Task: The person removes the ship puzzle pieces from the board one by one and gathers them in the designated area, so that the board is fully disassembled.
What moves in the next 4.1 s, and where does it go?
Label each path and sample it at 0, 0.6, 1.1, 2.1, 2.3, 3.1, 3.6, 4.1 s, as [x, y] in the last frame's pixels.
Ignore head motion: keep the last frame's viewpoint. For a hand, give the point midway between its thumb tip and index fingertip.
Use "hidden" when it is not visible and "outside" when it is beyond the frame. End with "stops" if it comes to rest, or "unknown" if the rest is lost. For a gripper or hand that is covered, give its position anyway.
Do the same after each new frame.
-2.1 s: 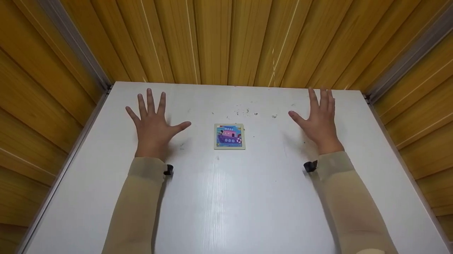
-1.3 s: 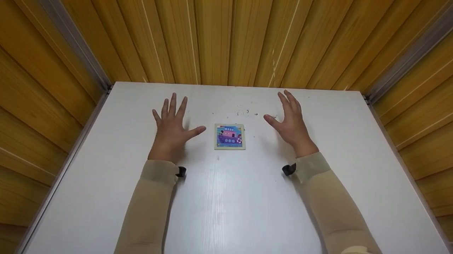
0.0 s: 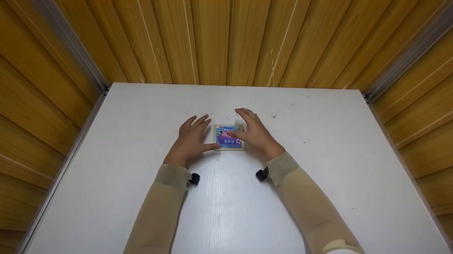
right hand: [235, 123] [227, 130] [226, 133] stops

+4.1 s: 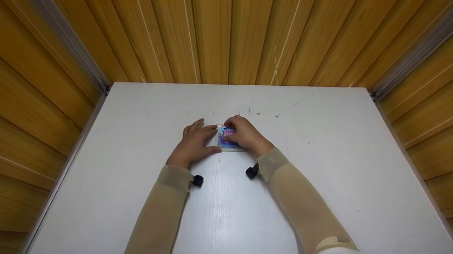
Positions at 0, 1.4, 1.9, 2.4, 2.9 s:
light blue jigsaw corner piece with dark and pink marks: [222, 131] [221, 130] [222, 129] [228, 124] [242, 119]
right hand: [227, 134] [228, 130] [229, 129] [234, 125] [249, 121]

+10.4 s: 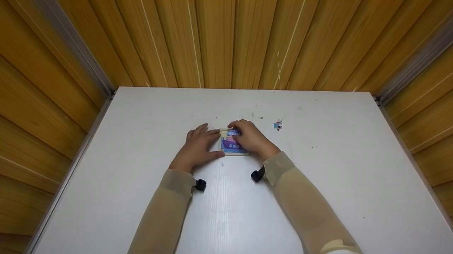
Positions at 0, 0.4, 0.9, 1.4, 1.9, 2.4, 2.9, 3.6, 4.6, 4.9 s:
blue and pink jigsaw piece with cabin windows: [234, 133] [234, 134] [234, 133] [234, 133] [235, 129] [250, 123] [267, 120] [283, 117] [293, 123] [293, 124]
right hand: [234, 135] [235, 136] [235, 135] [235, 135] [237, 132] [254, 126] [273, 124] [287, 119] [296, 126] [298, 127]

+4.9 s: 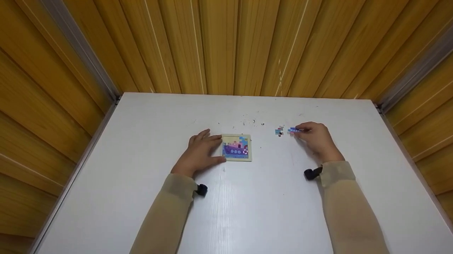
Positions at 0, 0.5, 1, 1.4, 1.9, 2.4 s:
right hand: [299, 134] [300, 135] [300, 135] [300, 133] [296, 128] [287, 127]

